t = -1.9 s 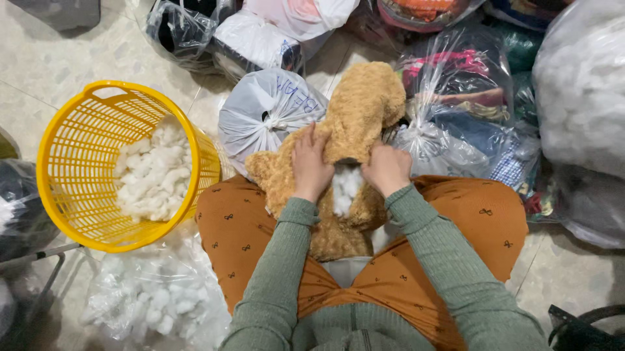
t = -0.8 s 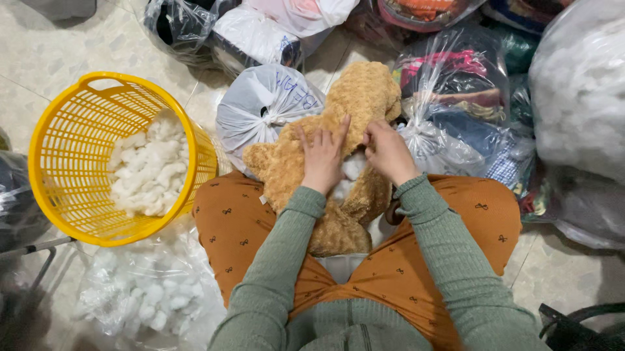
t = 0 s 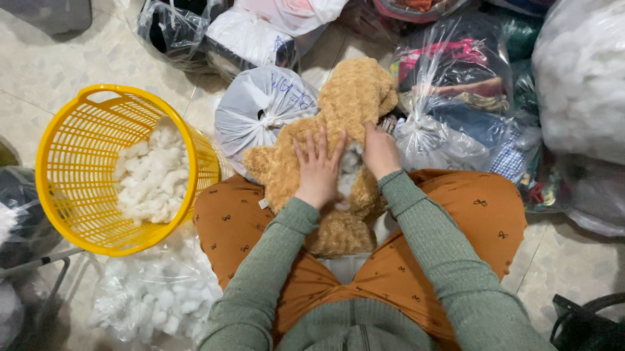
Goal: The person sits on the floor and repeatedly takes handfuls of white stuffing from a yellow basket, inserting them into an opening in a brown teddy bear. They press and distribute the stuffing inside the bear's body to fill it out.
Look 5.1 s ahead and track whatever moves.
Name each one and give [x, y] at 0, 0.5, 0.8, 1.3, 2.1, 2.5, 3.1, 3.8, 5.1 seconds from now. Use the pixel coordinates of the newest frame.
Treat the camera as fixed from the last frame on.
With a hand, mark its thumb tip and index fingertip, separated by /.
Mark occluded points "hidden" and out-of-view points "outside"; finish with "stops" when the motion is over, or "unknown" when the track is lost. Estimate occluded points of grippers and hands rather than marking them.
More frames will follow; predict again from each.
brown teddy bear: [335, 158] [331, 158] [335, 159] [334, 158] [330, 155] [329, 157] [330, 158] [328, 164] [319, 152]
left hand: [337, 187]/[342, 130] [332, 146]/[321, 109] [336, 170]/[318, 117] [331, 159]/[314, 127] [331, 124]/[326, 85] [350, 136]/[346, 94] [343, 139]/[319, 88] [328, 147]/[300, 105] [308, 135]/[321, 107]
right hand: [370, 145]/[366, 124] [346, 174]/[362, 127] [368, 139]/[374, 127] [336, 165]/[362, 121] [347, 137]/[356, 112] [355, 138]/[373, 103] [359, 140]/[378, 130] [359, 139]/[374, 112] [350, 143]/[361, 127]

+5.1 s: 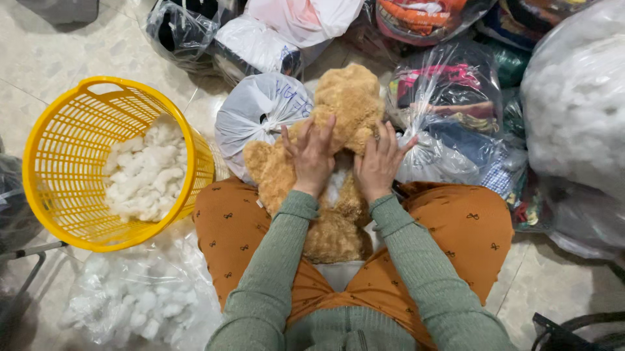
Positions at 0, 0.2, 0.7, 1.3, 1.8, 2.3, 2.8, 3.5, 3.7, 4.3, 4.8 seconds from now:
brown teddy bear: [327, 164] [330, 168] [328, 167] [335, 169] [337, 169] [342, 168] [349, 166] [344, 171] [342, 173] [342, 169] [346, 170]
left hand: [317, 146]/[333, 120] [325, 159]/[329, 133] [339, 144]/[340, 104] [353, 134]/[356, 104] [349, 139]/[361, 112] [348, 160]/[351, 137] [335, 170]/[326, 130] [340, 174]/[346, 171] [349, 213]/[357, 191] [341, 165]/[340, 163] [357, 172]/[360, 159]
right hand: [357, 157]/[369, 142] [364, 166]/[372, 148] [362, 153]/[374, 135] [367, 161]/[377, 166] [370, 163]/[372, 164] [367, 166]/[372, 164] [366, 176]/[371, 177] [369, 179]/[371, 186] stops

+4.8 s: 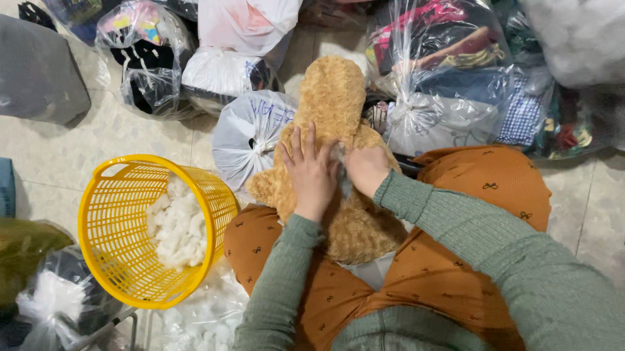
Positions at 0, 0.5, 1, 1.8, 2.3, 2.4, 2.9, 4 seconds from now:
left hand: [337, 164]/[334, 150] [342, 153]/[339, 148] [342, 155]/[322, 121] [339, 169]/[295, 129] [310, 168]/[273, 148] [312, 167]/[278, 149] [322, 189]/[295, 154] [338, 180]/[309, 156]
right hand: [355, 165]/[358, 168] [351, 163]/[353, 167] [355, 164]/[357, 167] [351, 170]/[354, 172] [350, 168]/[353, 171] [345, 168]/[351, 170] [335, 181]/[326, 132] [327, 126]/[314, 123]

